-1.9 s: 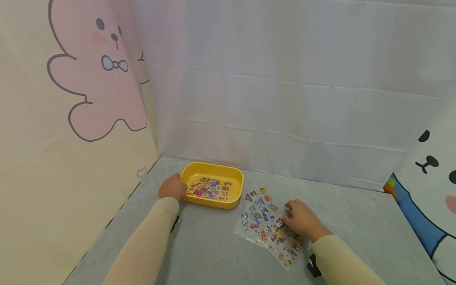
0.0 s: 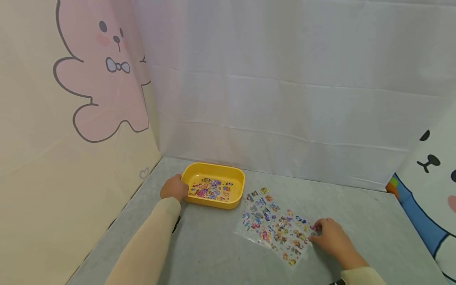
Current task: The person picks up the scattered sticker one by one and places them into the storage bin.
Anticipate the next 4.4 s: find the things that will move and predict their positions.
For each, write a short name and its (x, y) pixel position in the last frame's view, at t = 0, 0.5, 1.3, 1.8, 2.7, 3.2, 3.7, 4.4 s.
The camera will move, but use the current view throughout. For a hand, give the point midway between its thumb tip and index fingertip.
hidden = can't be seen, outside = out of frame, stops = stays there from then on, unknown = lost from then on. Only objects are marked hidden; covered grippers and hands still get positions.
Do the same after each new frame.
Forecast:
clear sticker sheet with orange-brown cartoon figures: (290, 240) (291, 237) (290, 237) (292, 235) (291, 235) (292, 231) (296, 222) (274, 208)
right hand: (312, 234) (311, 232) (303, 242) (307, 239) (307, 227) (309, 223) (314, 213) (290, 203)

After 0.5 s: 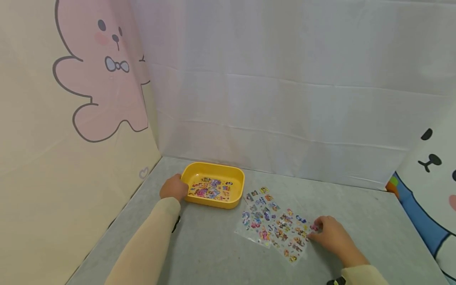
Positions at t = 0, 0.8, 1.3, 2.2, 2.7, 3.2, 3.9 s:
clear sticker sheet with orange-brown cartoon figures: (291, 237) (290, 236) (292, 235) (291, 235) (292, 231) (296, 221) (274, 208)
right hand: (311, 232) (303, 242) (307, 238) (307, 227) (309, 222) (314, 212) (290, 203)

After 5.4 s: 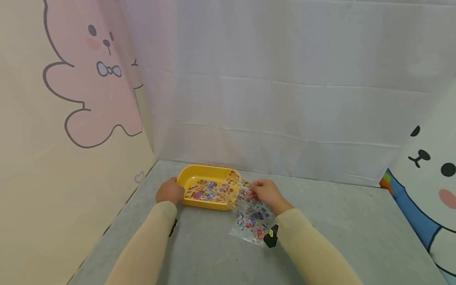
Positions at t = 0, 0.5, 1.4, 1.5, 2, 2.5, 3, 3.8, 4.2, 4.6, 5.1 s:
clear sticker sheet with orange-brown cartoon figures: (234, 192) (226, 184) (216, 185) (216, 185) (213, 190) stops
right hand: (249, 188) (242, 181) (229, 180) (229, 179) (225, 184) (228, 182) (230, 185) (253, 184) (253, 189) (255, 193) (257, 194)

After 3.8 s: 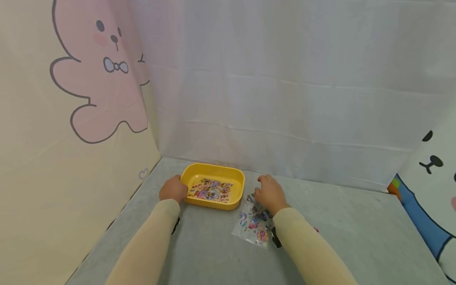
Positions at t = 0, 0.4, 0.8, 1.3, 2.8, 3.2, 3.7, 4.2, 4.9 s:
clear sticker sheet with blue-gray picture stickers: (257, 205) (257, 205) (257, 205) (257, 205) (256, 205) (255, 205) (260, 208) (260, 202) (264, 191)
right hand: (257, 185) (257, 190) (259, 194) (261, 195) (264, 195) (267, 198) (271, 194) (272, 191) (282, 182)

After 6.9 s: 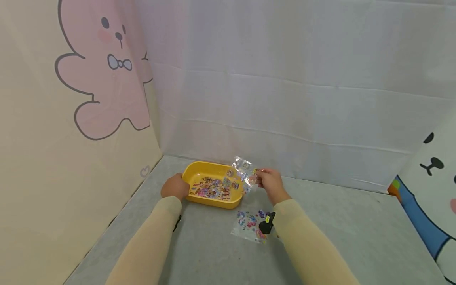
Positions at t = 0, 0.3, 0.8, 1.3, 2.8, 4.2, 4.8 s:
clear sticker sheet with blue-gray picture stickers: (241, 176) (235, 178) (226, 182) (224, 187) (217, 189) stops
right hand: (255, 172) (247, 173) (239, 174) (239, 179) (247, 185) (262, 216) (265, 217)

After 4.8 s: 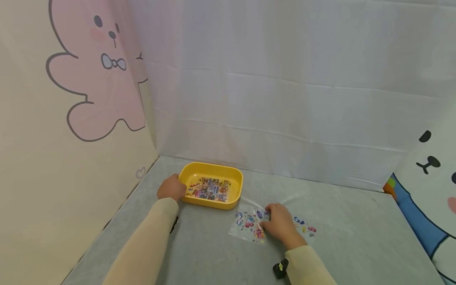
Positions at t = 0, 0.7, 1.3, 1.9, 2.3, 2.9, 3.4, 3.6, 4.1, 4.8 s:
clear sticker sheet with pink and blue ponies: (249, 225) (250, 224) (251, 224) (254, 228) (254, 225) (254, 223) (254, 220) (253, 214) (246, 201) (235, 190)
right hand: (263, 217) (262, 217) (262, 218) (261, 218) (263, 212) (263, 208) (262, 203) (261, 200) (254, 188) (245, 179)

